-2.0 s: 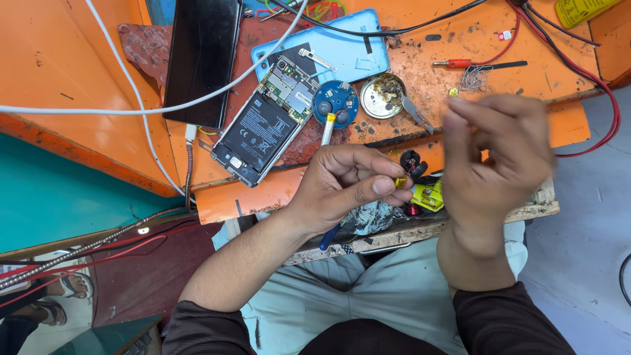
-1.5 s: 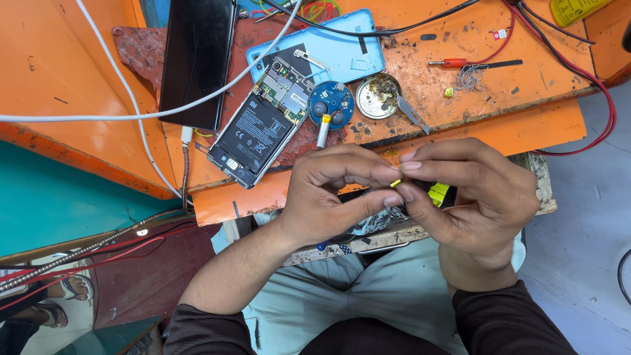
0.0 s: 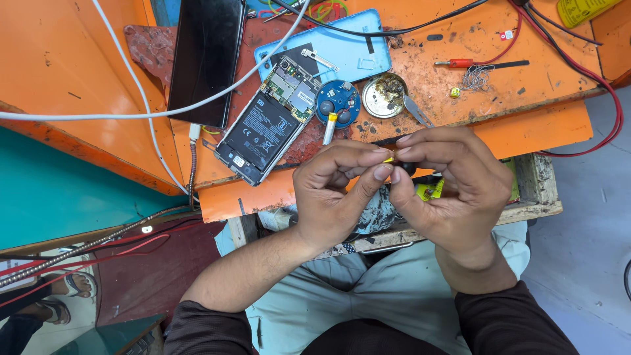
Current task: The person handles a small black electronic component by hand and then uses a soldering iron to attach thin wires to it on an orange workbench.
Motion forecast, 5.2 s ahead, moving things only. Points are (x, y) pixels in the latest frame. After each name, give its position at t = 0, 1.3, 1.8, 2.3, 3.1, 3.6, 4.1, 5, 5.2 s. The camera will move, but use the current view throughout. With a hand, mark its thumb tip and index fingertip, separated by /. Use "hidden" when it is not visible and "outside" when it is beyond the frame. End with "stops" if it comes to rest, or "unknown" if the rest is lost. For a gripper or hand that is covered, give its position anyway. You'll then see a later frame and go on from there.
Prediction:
small black earbud with thin wires: (405, 167) (424, 214) hidden hidden hidden hidden outside outside outside
left hand: (380, 173)/(378, 162) (388, 176)/(380, 164) (425, 225)/(427, 218) (388, 264)/(406, 256) (345, 298)/(328, 279) (342, 288)/(324, 271) outside outside outside
right hand: (392, 166)/(406, 151) (430, 233)/(437, 199) outside outside outside outside outside outside outside

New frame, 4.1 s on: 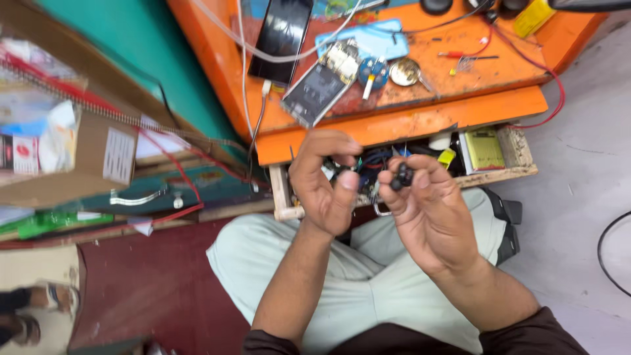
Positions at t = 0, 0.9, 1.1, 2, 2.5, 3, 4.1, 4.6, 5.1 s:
small black earbud with thin wires: (401, 177) (362, 155) (360, 158) (373, 194) (377, 206) hidden hidden hidden hidden
left hand: (354, 171)/(352, 146) (360, 163)/(366, 136) (360, 166)/(366, 142) (368, 203)/(354, 176) (375, 211)/(358, 189) (332, 258)/(332, 261) (340, 254)/(337, 265) (352, 301)/(367, 306) (336, 254)/(330, 263)
right hand: (424, 175)/(410, 163) (394, 155)/(397, 136) (388, 161)/(389, 142) (393, 198)/(398, 190) (395, 209)/(400, 199) (313, 269)/(316, 258) (315, 254)/(316, 244) stops

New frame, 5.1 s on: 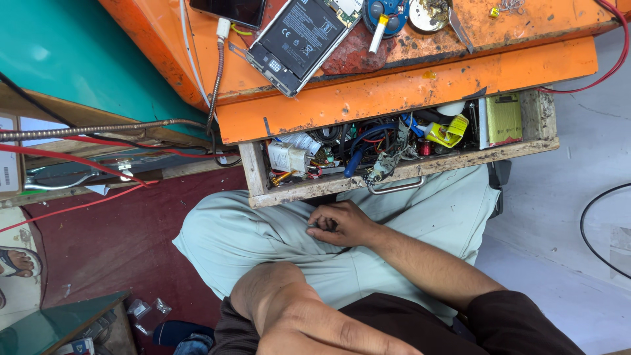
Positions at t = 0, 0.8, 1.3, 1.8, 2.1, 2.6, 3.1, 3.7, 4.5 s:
small black earbud with thin wires: hidden hidden (411, 200) (415, 201) (405, 202) (436, 195) (436, 203) (446, 209) (442, 208)
left hand: (329, 224)/(321, 233) (333, 306)/(342, 313) (406, 217)/(399, 179) (387, 190)/(401, 180) (376, 191)/(397, 177) (419, 218)/(411, 197) (421, 230)/(413, 208) (434, 238)/(427, 222) (413, 214)/(416, 196)
right hand: (305, 232)/(307, 221) (309, 231)/(311, 221) (309, 231)/(309, 206) (308, 230)/(302, 189) (312, 231)/(303, 197) (320, 205)/(301, 189) (311, 221)/(296, 205) (456, 247)/(468, 200) (452, 227)/(467, 198)

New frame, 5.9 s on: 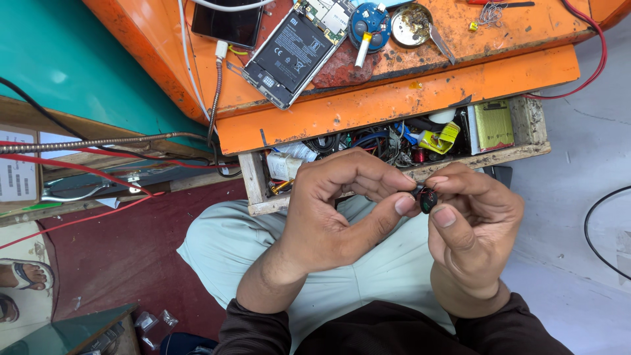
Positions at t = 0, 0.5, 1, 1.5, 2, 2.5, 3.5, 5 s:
small black earbud with thin wires: (425, 198) (414, 210) (403, 205) (400, 196) (387, 181) (388, 191) hidden hidden
left hand: (408, 206)/(402, 191) (419, 226)/(415, 199) (414, 212)/(414, 192) (402, 208)/(405, 193) (399, 198)/(386, 175) (389, 201)/(353, 182) (355, 326)/(354, 330) (365, 324)/(379, 327)
right hand: (443, 212)/(441, 191) (436, 221)/(439, 197) (438, 213)/(444, 190) (427, 193)/(433, 191) (426, 172)/(433, 174) (326, 285)/(328, 276) (327, 198)/(328, 202) (325, 204)/(328, 207)

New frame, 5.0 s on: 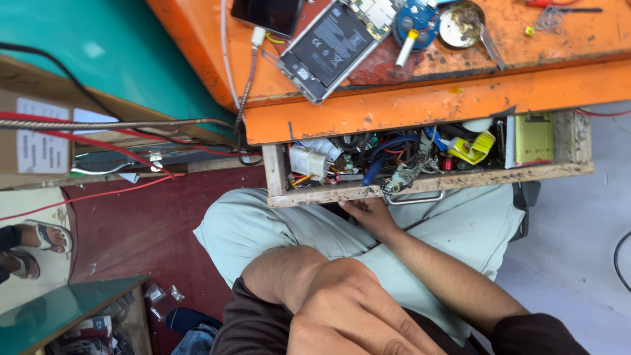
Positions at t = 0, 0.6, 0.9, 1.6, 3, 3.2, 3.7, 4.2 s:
small black earbud with thin wires: hidden hidden hidden (470, 240) (402, 93) (400, 89) (391, 84) (402, 86)
left hand: (384, 352)/outside (381, 354)/outside outside (447, 265)/(449, 240) (419, 99)/(416, 72) (414, 97)/(410, 69) (409, 85)/(395, 72) (412, 94)/(411, 77)
right hand: (341, 201)/(342, 205) (341, 201)/(340, 202) (342, 201)/(342, 203) (370, 187)/(371, 189) outside outside outside outside

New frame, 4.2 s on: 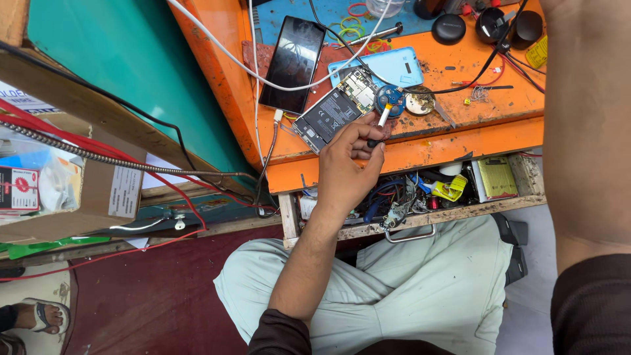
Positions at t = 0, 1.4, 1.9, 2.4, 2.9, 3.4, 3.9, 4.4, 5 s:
small black earbud with thin wires: (374, 142) (399, 139) (386, 132) stops
yellow-handled soldering iron: hidden (475, 142) (445, 119) (451, 122) (445, 156) (439, 159) (435, 161) stops
left hand: (381, 146)/(378, 136) (404, 140)/(396, 129) (391, 135)/(388, 124) (392, 136)/(387, 131) (391, 134)/(384, 128) (390, 135)/(383, 131) (390, 136)/(384, 132) (392, 138)/(384, 135) (391, 133)/(384, 129)
right hand: (455, 20)/(461, 2) (479, 162)/(489, 152) (444, 120)/(456, 122) (450, 126)/(460, 121) (471, 161)/(453, 151) (443, 163)/(450, 151) (438, 165)/(440, 155) stops

